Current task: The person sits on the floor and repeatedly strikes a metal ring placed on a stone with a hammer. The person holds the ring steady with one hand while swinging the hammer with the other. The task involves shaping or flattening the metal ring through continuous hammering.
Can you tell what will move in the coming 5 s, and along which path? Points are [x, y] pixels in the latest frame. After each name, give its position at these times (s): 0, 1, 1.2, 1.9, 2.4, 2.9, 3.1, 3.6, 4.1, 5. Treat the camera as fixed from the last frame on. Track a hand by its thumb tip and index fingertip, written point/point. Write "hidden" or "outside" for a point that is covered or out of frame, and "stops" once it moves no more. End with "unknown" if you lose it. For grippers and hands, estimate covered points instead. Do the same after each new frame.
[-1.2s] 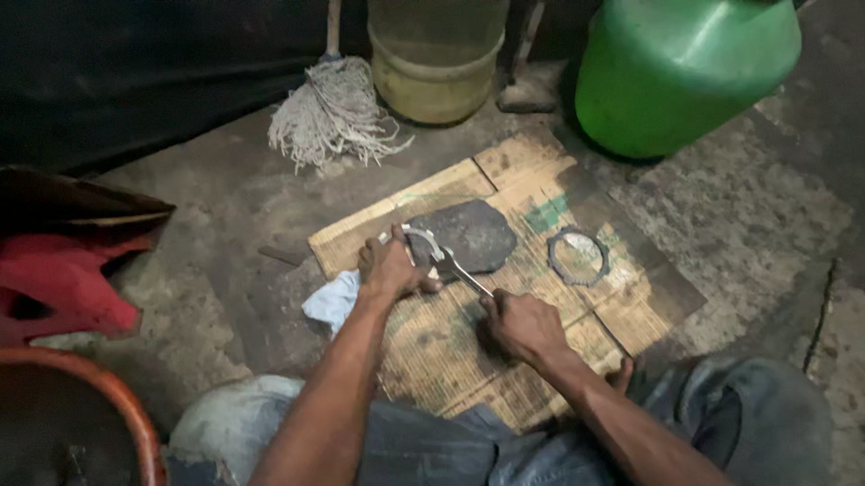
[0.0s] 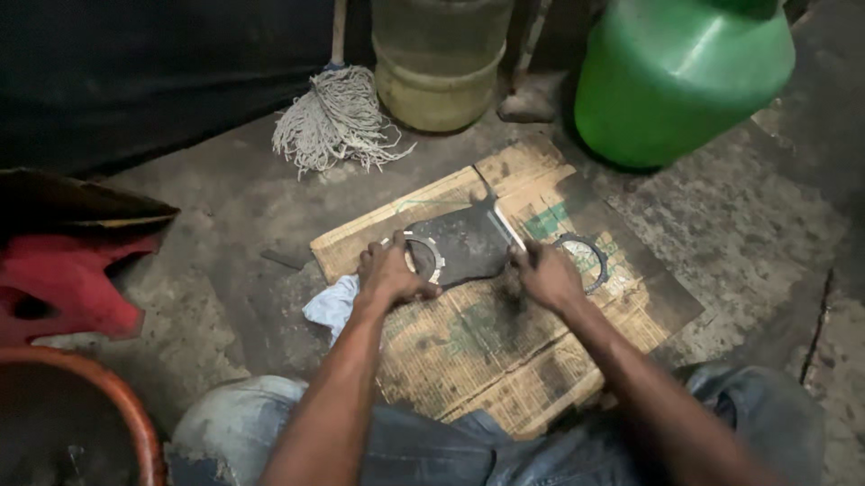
open-ended steel wrench: [507, 228] [494, 251] [484, 259] [484, 277] [508, 232] [498, 257] [488, 254] [508, 235] [471, 279] [496, 235]
left hand: [436, 296]/[394, 230] [430, 299]/[417, 223] [431, 297]/[420, 225] [442, 284]/[387, 229] [440, 283]/[386, 230] [442, 281]/[393, 231] [441, 281]/[390, 230] [441, 281]/[387, 230] [436, 277]/[392, 230] [438, 277]/[394, 224]
right hand: [512, 252]/[520, 257] [508, 275]/[516, 278] [508, 294]/[512, 288] [500, 303]/[506, 305] [515, 274]/[514, 282] [503, 289]/[502, 295] [505, 289]/[505, 288] [508, 276]/[510, 279] [491, 310]/[501, 302] [513, 276]/[516, 273]

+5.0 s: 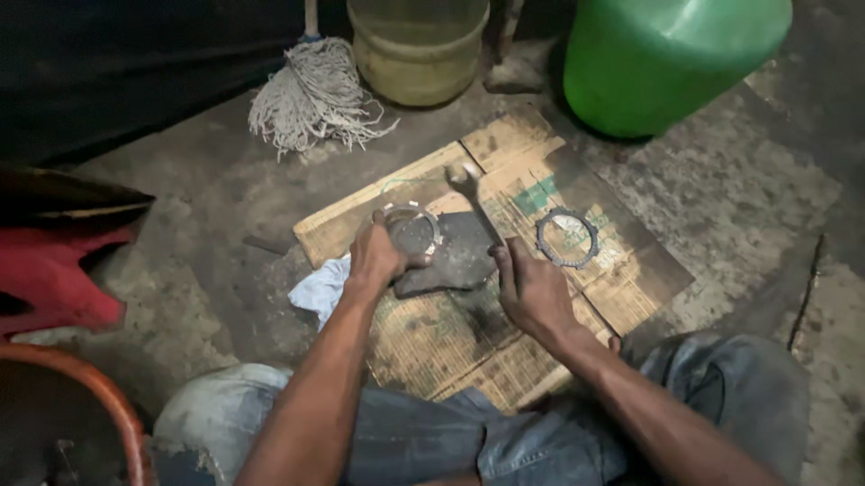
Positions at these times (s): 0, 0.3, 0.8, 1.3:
open-ended steel wrench: [484, 219] [482, 231] [481, 238] [470, 246]
right hand: [502, 260]/[505, 257] [496, 267]/[500, 265] [489, 266]/[494, 266] [486, 279]/[493, 268]

